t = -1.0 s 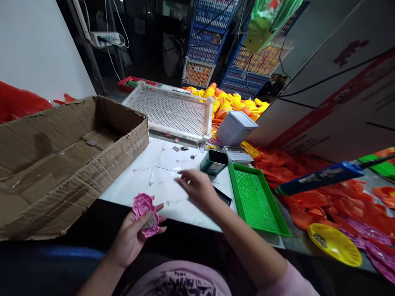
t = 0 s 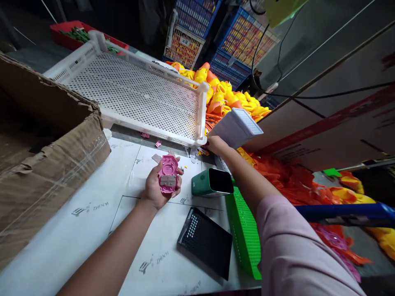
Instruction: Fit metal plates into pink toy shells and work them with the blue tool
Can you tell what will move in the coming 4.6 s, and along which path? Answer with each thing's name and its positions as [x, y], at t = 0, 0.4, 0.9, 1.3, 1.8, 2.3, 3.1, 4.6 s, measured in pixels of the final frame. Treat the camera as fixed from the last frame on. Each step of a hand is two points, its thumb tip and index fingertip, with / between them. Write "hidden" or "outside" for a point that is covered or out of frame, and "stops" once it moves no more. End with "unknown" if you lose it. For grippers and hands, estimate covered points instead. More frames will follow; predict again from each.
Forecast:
pink toy shell with metal plate: [168, 173] [168, 172] [178, 183] [179, 183] [176, 184] [163, 182] [207, 266] hidden
small pink plastic piece: [158, 144] [158, 144] [158, 144] [158, 144] [158, 144] [158, 147] [264, 295] hidden
left hand: [166, 162]/[178, 160] [162, 156]/[177, 158] [175, 163]/[193, 170] [174, 164]/[189, 184] [170, 165]/[186, 185] [153, 165]/[181, 170] [205, 240]/[220, 234] unknown
right hand: [205, 147]/[205, 146] [207, 147]/[206, 147] [193, 157]/[192, 156] [180, 163]/[181, 166] [177, 164]/[178, 169] [158, 151]/[157, 150] outside/[251, 288] unknown

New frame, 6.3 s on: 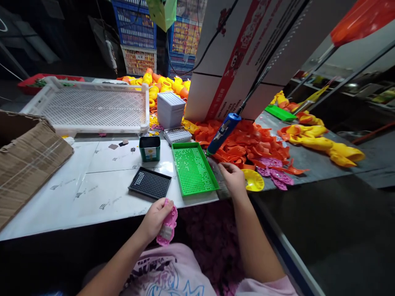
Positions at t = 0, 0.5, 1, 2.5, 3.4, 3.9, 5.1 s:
pink toy shell with metal plate: [167, 224] [170, 199] [174, 200] [172, 206] [174, 207] stops
blue electric screwdriver: [223, 134] [226, 139] [254, 129] [231, 150] [230, 148] [230, 149] [199, 157]
left hand: [176, 199]/[171, 212] [178, 196]/[169, 206] [174, 195]/[174, 199] [178, 226]/[173, 194] [180, 226]/[175, 199] stops
right hand: [217, 163]/[219, 163] [219, 152]/[224, 147] [230, 140]/[233, 138] [215, 159]/[216, 160] [213, 157]/[216, 160] [213, 159]/[216, 161] [183, 169]/[183, 166]

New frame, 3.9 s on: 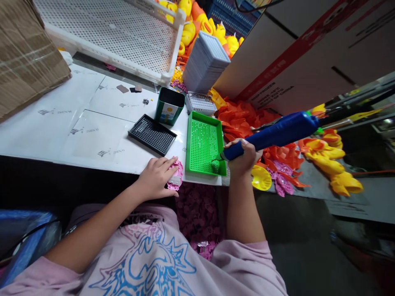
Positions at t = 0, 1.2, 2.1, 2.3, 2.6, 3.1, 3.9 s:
blue electric screwdriver: [272, 136] [236, 132] [303, 132] [283, 139] [276, 141] [273, 141] [247, 131]
right hand: [243, 141]/[243, 144] [210, 141]/[207, 137] [256, 138]/[251, 140] [253, 143]/[252, 145] [248, 144]/[250, 145] [244, 144]/[244, 147] [212, 141]/[216, 126]

